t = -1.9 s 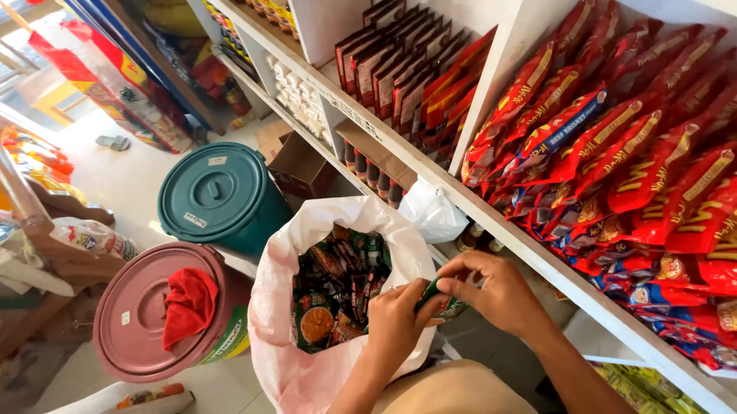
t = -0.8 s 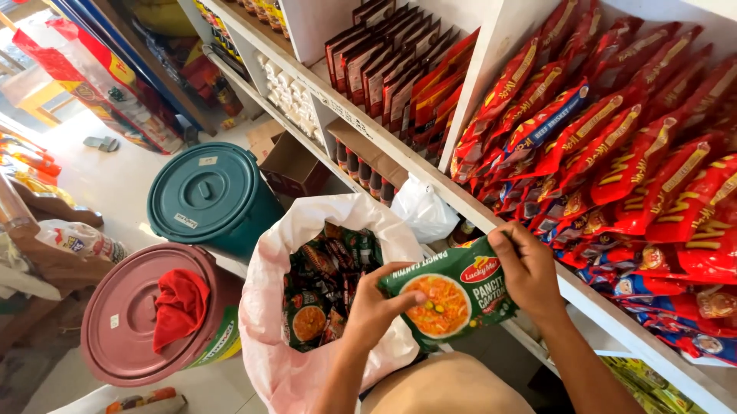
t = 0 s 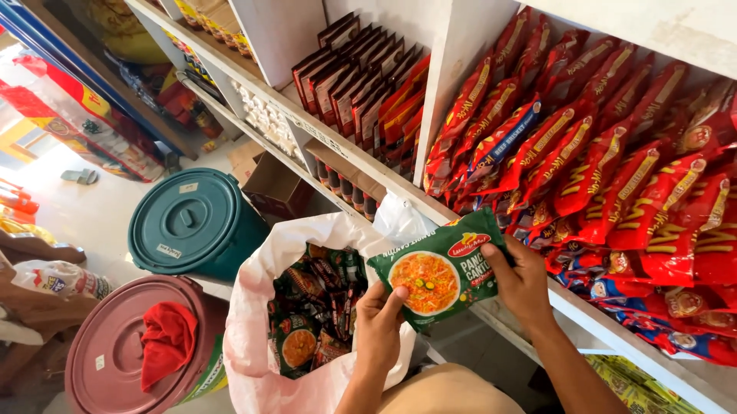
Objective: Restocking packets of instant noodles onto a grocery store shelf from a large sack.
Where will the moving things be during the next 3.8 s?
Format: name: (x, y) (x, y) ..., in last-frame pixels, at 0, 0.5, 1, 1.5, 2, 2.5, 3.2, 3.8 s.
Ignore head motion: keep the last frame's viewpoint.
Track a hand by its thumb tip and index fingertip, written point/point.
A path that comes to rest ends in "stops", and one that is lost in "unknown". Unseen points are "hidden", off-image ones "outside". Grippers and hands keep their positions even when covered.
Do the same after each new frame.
green Pancit Canton noodle packet: (441, 268) (435, 259) outside hidden outside outside outside outside
left hand: (402, 291)/(409, 284) (399, 293)/(391, 274) unknown
right hand: (487, 250)/(480, 246) (495, 263)/(516, 223) (653, 282)/outside unknown

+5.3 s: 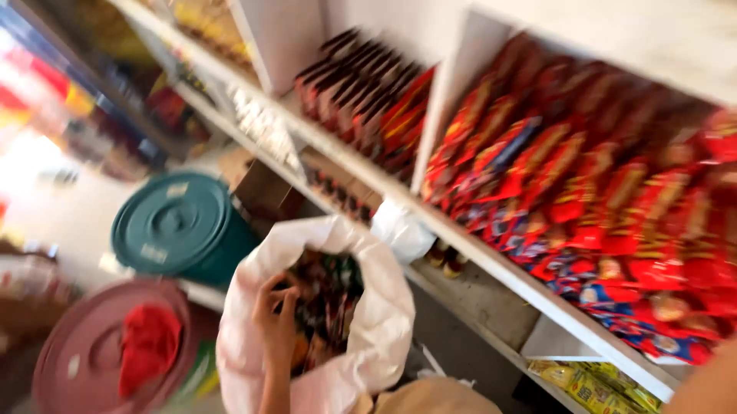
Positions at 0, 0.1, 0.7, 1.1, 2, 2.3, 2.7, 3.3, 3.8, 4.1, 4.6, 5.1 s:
green Pancit Canton noodle packet: hidden hidden hidden hidden (336, 296) (361, 297) (368, 314) (390, 321) (381, 321) (376, 330) (378, 323) (383, 331)
left hand: (294, 294)/(284, 277) (294, 310)/(291, 303) (293, 305)/(288, 295) (300, 305)/(287, 299) (341, 329)/(339, 304) (340, 343)/(318, 314) (330, 315)/(340, 303) (341, 314)/(343, 315) (324, 311)/(321, 308) (362, 308)/(357, 310) (362, 318)/(354, 295) (357, 305)/(361, 310)
right hand: (641, 189)/(613, 161) (497, 229)/(480, 201) (361, 354)/(357, 348) (357, 353)/(353, 347) (359, 274)/(342, 289) (382, 296)/(371, 292) (393, 293)/(385, 282) (414, 284)/(413, 288) (419, 292)/(418, 294) (395, 321)/(393, 277) (391, 322)/(389, 298) (400, 296)/(397, 300)

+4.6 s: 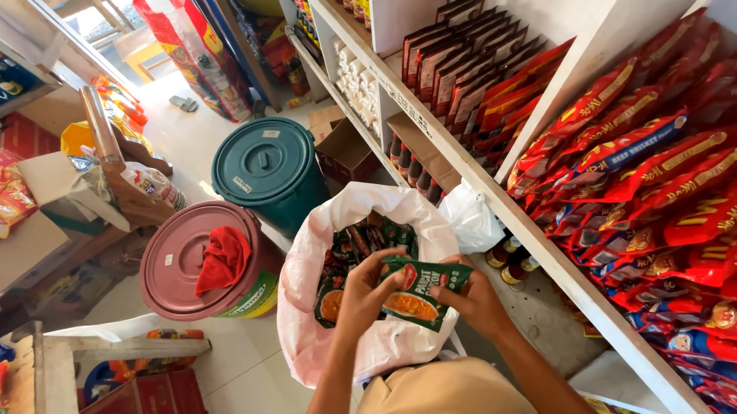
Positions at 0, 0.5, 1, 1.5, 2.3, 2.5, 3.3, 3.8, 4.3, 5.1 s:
green Pancit Canton noodle packet: (419, 291) (422, 300) (435, 297) (421, 287) (417, 294) (415, 292) (437, 268) (424, 259) (440, 248) outside
left hand: (406, 280)/(403, 257) (403, 268)/(405, 274) (415, 298)/(407, 272) (363, 271)/(377, 266) (395, 299)/(387, 280) (387, 299)/(381, 279) (410, 300)/(407, 280) (393, 285)/(396, 270) (419, 284)/(417, 260) (730, 277)/outside
right hand: (431, 295)/(435, 273) (447, 272)/(443, 276) (453, 265)/(448, 264) (467, 248)/(463, 259) (454, 242)/(451, 248) (454, 237)/(452, 241) (464, 261)/(459, 256) (467, 248)/(455, 247) (496, 236)/(478, 237) (723, 305)/outside

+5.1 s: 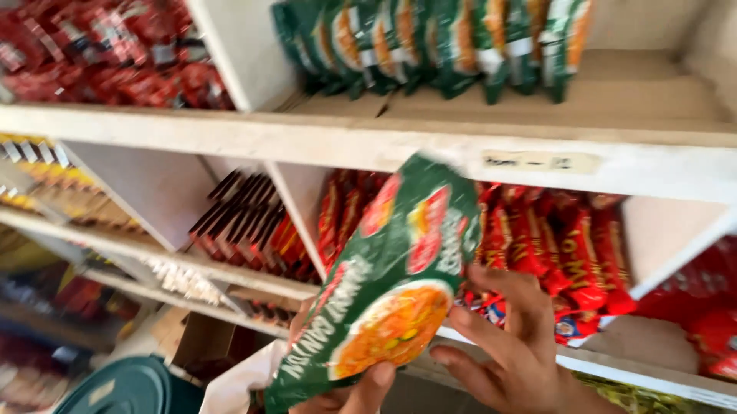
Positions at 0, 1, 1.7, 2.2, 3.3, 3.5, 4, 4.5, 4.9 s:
green Pancit Canton noodle packet: (380, 287) outside outside outside hidden hidden hidden hidden hidden
left hand: (384, 365)/(355, 305) outside (584, 15)/outside outside outside outside outside outside outside
right hand: (437, 343)/(459, 304) outside (619, 38)/outside (609, 42)/outside (326, 408)/(305, 385) outside outside outside outside

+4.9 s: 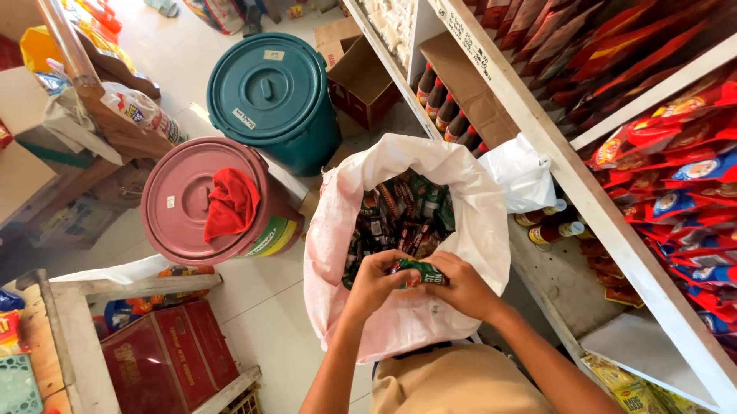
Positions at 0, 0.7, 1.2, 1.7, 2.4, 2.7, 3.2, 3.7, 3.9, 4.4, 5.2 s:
green Pancit Canton noodle packet: (417, 274) (489, 304) (515, 307) (538, 296) (559, 272) (592, 277) (584, 284) (610, 289) (607, 281) (648, 285) (664, 291)
left hand: (421, 278)/(419, 265) (467, 281)/(465, 261) (475, 271)/(471, 266) (468, 259)/(447, 211) (481, 241)/(499, 239) (479, 239)/(504, 228) (475, 227)/(495, 227) (519, 229)/(522, 225) (518, 240)/(521, 226) (546, 231)/(542, 241) (557, 259)/(552, 223)
right hand: (420, 289)/(420, 268) (492, 280)/(490, 284) (505, 289)/(506, 291) (551, 266)/(537, 266) (602, 247)/(581, 241) (637, 247)/(607, 245) (648, 265)/(637, 285) (641, 276)/(623, 270) (643, 263)/(618, 265) (682, 277)/(652, 277) (718, 275)/(684, 278)

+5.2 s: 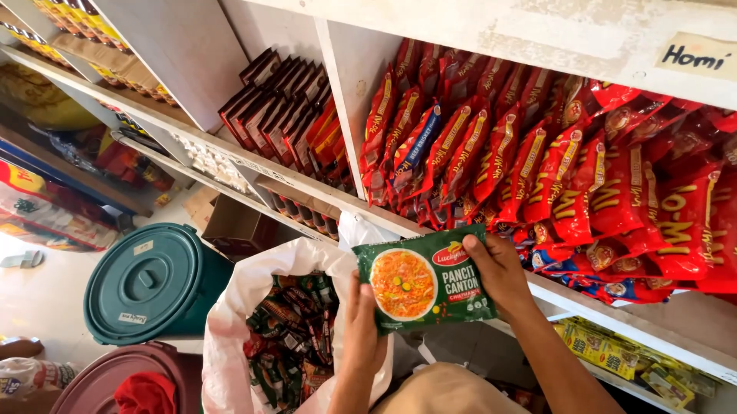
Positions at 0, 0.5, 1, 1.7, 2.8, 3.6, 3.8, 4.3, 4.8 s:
green Pancit Canton noodle packet: (425, 279) (433, 284) (624, 152) hidden outside hidden hidden hidden hidden
left hand: (374, 294)/(369, 267) (384, 311)/(383, 287) (594, 303)/(507, 195) unknown
right hand: (467, 241)/(459, 254) (510, 231)/(496, 231) (612, 291)/(726, 229) unknown

